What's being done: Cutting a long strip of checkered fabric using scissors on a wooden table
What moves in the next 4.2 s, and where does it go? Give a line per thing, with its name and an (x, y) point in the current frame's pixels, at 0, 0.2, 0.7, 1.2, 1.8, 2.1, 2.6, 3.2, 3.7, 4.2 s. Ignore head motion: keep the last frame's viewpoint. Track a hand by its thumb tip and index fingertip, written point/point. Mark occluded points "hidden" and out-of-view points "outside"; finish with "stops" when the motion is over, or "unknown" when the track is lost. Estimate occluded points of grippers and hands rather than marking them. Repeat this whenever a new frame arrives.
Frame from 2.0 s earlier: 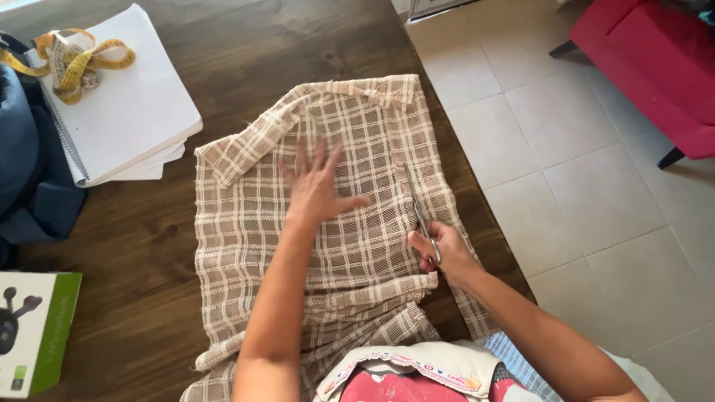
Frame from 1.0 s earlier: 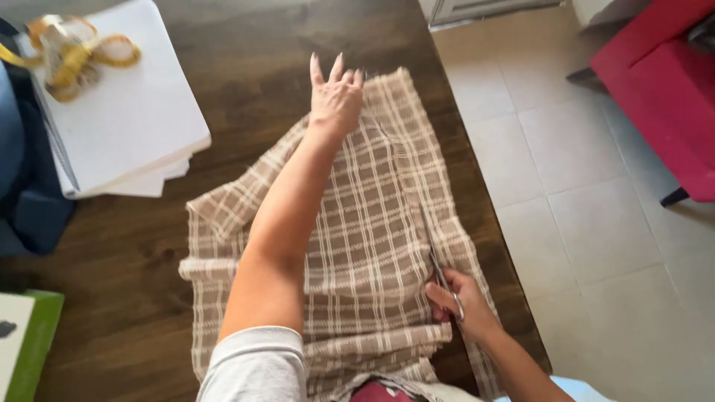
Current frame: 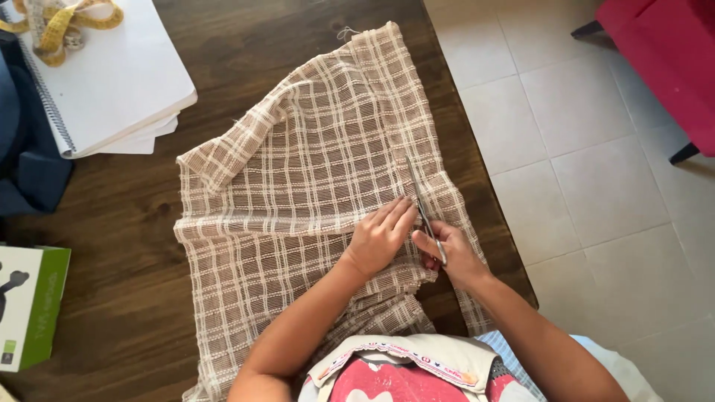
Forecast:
metal scissors: (423, 216) (421, 220) (418, 205) (418, 206) (414, 193) (413, 188) (414, 188) (412, 179) stops
left hand: (413, 217)/(416, 209) (410, 217)/(412, 211) (410, 219)/(411, 216) (409, 219)/(408, 217) (406, 220)/(406, 218) (408, 227)/(409, 221) (410, 227)/(406, 227) (412, 230)/(407, 229) (413, 236)/(410, 232) (415, 241)/(413, 237)
right hand: (412, 230)/(419, 241) (409, 244)/(421, 249) (404, 217)/(414, 230) (402, 227)/(417, 232) (402, 208)/(414, 220) (396, 206)/(409, 212) (398, 205)/(413, 218) (398, 189)/(408, 204) stops

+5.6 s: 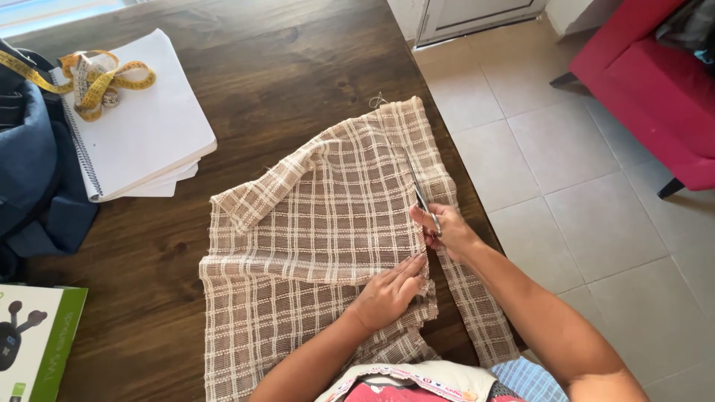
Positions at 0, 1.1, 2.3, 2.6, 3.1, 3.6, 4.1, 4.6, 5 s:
left hand: (425, 282)/(423, 279) (427, 292)/(421, 289) (402, 207)/(370, 154) (401, 214)/(369, 155) (413, 186)/(410, 187) stops
right hand: (409, 206)/(420, 222) (412, 212)/(418, 218) (423, 197)/(420, 216) (432, 190)/(419, 213) (429, 195)/(417, 218) (432, 210)/(419, 232) (419, 205)/(423, 222) (416, 193)/(423, 213) (408, 200)/(424, 219)

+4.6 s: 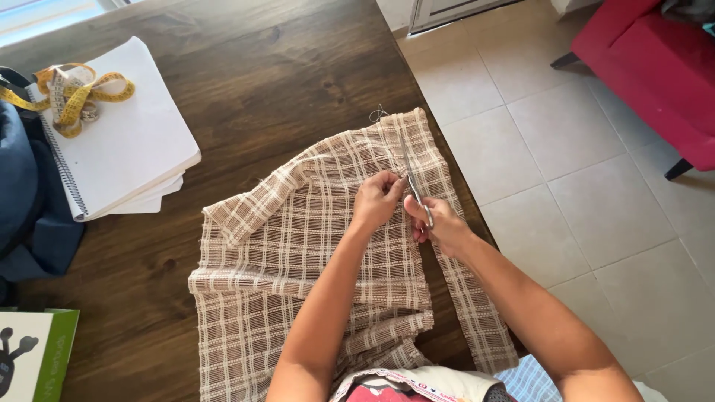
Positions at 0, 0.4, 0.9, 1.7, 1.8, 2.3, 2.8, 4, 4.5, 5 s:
metal scissors: (413, 188) (412, 193) (412, 182) (412, 177) (412, 177) (413, 186) (410, 170) (401, 153) (391, 145) (391, 150)
large checkered fabric piece: (313, 272) (311, 272) (313, 274) (314, 279) (314, 280) (316, 276) (315, 268) (321, 263) stops
left hand: (404, 186)/(403, 190) (403, 186)/(401, 190) (402, 187)/(401, 191) (405, 192)/(401, 196) (405, 193)/(400, 196) (388, 121)/(381, 140) (388, 135)/(380, 122) (380, 128)/(366, 117) (377, 128)/(362, 117) (373, 127)/(361, 115)
right hand: (404, 195)/(413, 216) (396, 204)/(414, 222) (398, 189)/(410, 207) (400, 186)/(417, 199) (395, 191)/(414, 202) (398, 206)/(414, 207) (398, 194)/(410, 195) (396, 175)/(405, 181) (382, 174)/(393, 170) (381, 179)/(393, 176)

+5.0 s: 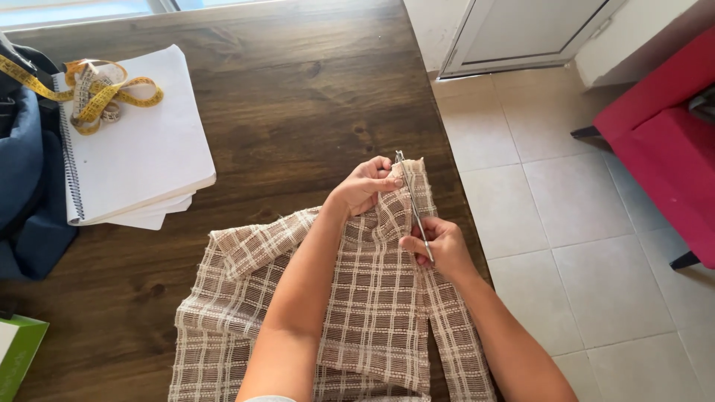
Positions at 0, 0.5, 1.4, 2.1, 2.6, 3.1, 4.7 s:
metal scissors: (416, 212) (412, 202) (406, 196) (399, 191) (405, 190) (416, 193) (422, 229)
large checkered fabric piece: (318, 310) (319, 307) (319, 308) (317, 308) (313, 311) (286, 371) (122, 200)
left hand: (400, 184)/(389, 167) (403, 188)/(398, 174) (395, 178)/(395, 178) (393, 183)/(392, 182) (370, 196)/(374, 194) outside/(256, 366) outside
right hand: (400, 240)/(413, 239) (390, 233)/(411, 228) (389, 236)/(415, 222) (386, 234)/(412, 219) (391, 227)/(412, 207) (438, 222)/(436, 227) outside

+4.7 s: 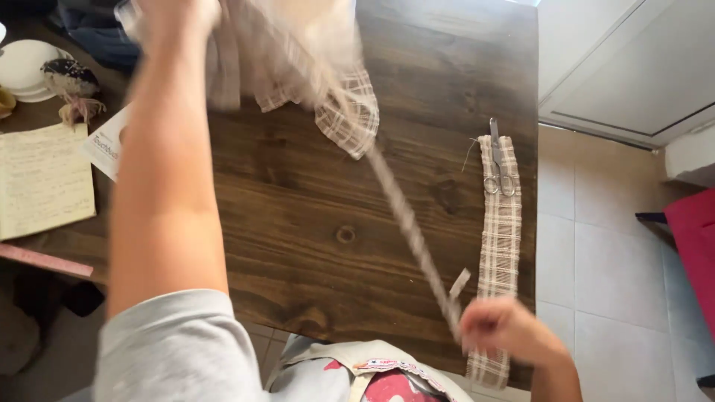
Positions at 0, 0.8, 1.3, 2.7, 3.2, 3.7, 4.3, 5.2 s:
metal scissors: (497, 165) (497, 165) (497, 165) (497, 165) (502, 175) (496, 157) (485, 148) (485, 148)
large checkered fabric piece: (296, 61) (261, 110) stops
long checkered fabric strip: (499, 255) (499, 255) (499, 255) (499, 255) (499, 255) (455, 272) (305, 287) (398, 121)
thin fabric scrap: (413, 240) (275, 262) (197, 371) hidden hidden hidden hidden hidden
left hand: (192, 1)/outside (278, 303)/(310, 299) outside (154, 313)/(161, 307) outside/(410, 383) (380, 364)/(372, 374) (245, 331)/(226, 328) (275, 130)/(260, 98)
right hand: (470, 338)/(469, 334) (287, 326)/(280, 327) (262, 273)/(240, 268) (319, 339)/(327, 335) (485, 198)/(506, 192) (488, 175)/(499, 170) (413, 211)/(402, 170) (428, 130)/(453, 100)

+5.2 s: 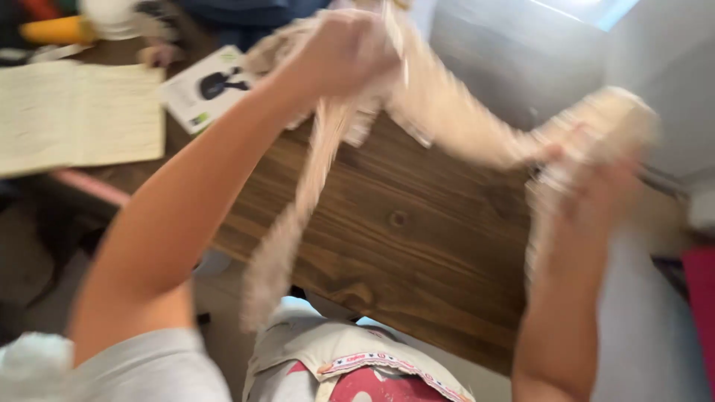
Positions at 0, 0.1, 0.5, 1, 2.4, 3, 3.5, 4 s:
long checkered fabric strip: (458, 117) (489, 80) (483, 172) (481, 195) (448, 165) stops
left hand: (377, 97)/(359, 66) (408, 89)/(392, 44) (449, 289)/(452, 269) (439, 287)/(442, 270) (400, 259)/(402, 243) (397, 250)/(397, 240) (402, 251)/(400, 243) (402, 264)/(401, 258)
right hand: (504, 127)/(533, 102) (536, 143)/(572, 121) (488, 293)/(499, 286) (447, 298)/(454, 293) (419, 255)/(420, 250) (413, 253)/(420, 257) (409, 256)/(425, 250) (418, 261)/(425, 267)

